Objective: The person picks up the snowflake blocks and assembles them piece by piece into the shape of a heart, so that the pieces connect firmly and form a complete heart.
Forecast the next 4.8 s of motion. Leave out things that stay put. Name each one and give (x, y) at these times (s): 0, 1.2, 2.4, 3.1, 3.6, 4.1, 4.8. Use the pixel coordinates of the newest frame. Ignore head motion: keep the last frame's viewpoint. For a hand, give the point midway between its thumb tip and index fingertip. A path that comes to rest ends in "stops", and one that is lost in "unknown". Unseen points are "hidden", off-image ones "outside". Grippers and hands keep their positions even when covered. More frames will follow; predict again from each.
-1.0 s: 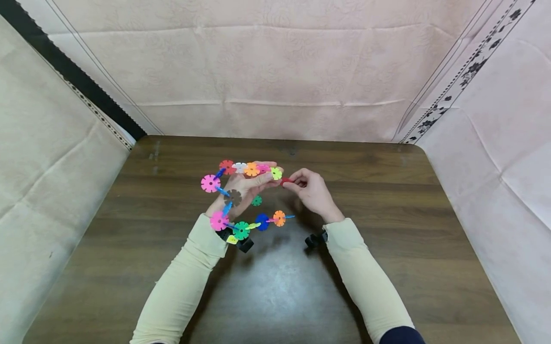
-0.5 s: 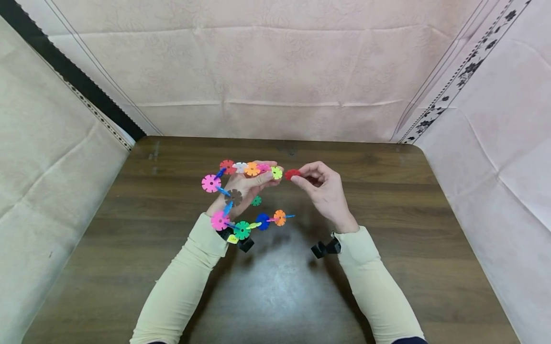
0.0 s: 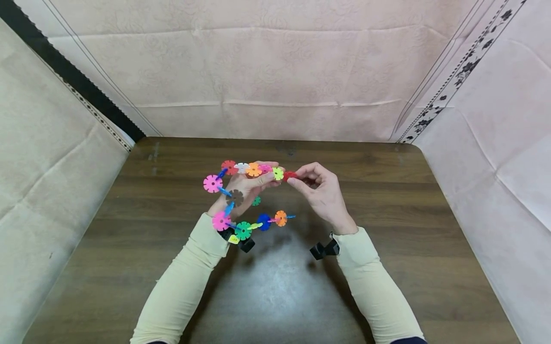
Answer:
multicolored snowflake block heart assembly: (235, 198) (237, 202) hidden hidden (232, 196) (224, 195) (225, 193)
red snowflake block: (290, 176) (290, 179) (294, 181) (295, 181) (288, 174) (278, 173) (279, 173)
right hand: (291, 178) (290, 182) (292, 185) (293, 185) (285, 177) (284, 174) (252, 199)

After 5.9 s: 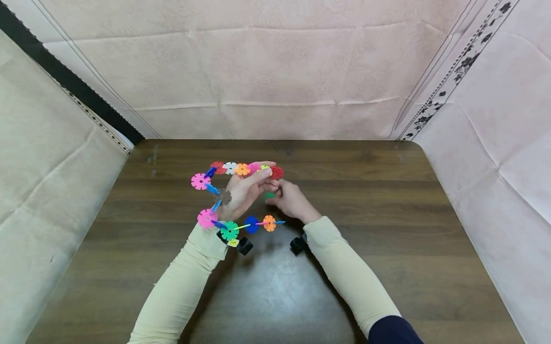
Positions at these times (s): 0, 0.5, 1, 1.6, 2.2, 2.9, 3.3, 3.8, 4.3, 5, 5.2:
multicolored snowflake block heart assembly: (225, 198) (229, 197) (231, 197) (231, 195) (234, 195) (236, 198) (235, 197) (234, 198) (262, 137) (288, 112) (288, 112)
red snowflake block: (276, 173) (279, 174) (281, 173) (282, 174) (285, 173) (288, 176) (293, 186) (301, 184) (322, 164) (320, 167) (315, 169)
green snowflake block: (269, 195) (296, 174) (293, 174) (292, 176) (295, 176) (297, 178) (300, 194) (306, 193) (318, 174) (309, 174) (305, 176)
left hand: (271, 168) (273, 166) (274, 167) (275, 167) (277, 167) (280, 170) (286, 175) (268, 172) (262, 184) (285, 171) (282, 169)
right hand: (267, 196) (295, 171) (292, 174) (291, 175) (293, 176) (294, 179) (299, 193) (304, 193) (316, 174) (311, 175) (308, 177)

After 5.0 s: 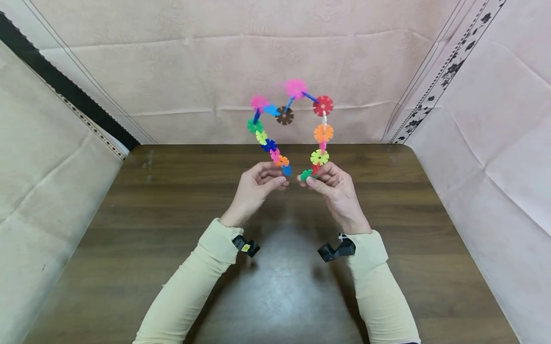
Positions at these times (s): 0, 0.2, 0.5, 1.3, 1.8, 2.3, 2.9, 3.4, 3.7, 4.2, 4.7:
multicolored snowflake block heart assembly: (284, 116) (284, 116) (283, 119) (295, 117) (291, 117) (295, 119) (286, 117) (285, 119) (286, 121) (294, 126) (300, 138)
red snowflake block: (316, 169) (311, 171) (308, 173) (304, 175) (303, 175) (305, 175) (303, 172) (306, 173) (307, 175) (302, 180) (304, 190)
green snowflake block: (307, 175) (302, 177) (298, 178) (292, 177) (293, 178) (294, 177) (294, 177) (296, 178) (297, 179) (293, 183) (295, 194)
right hand: (308, 177) (305, 179) (299, 180) (293, 180) (294, 180) (295, 180) (295, 179) (297, 182) (298, 183) (305, 181) (317, 175)

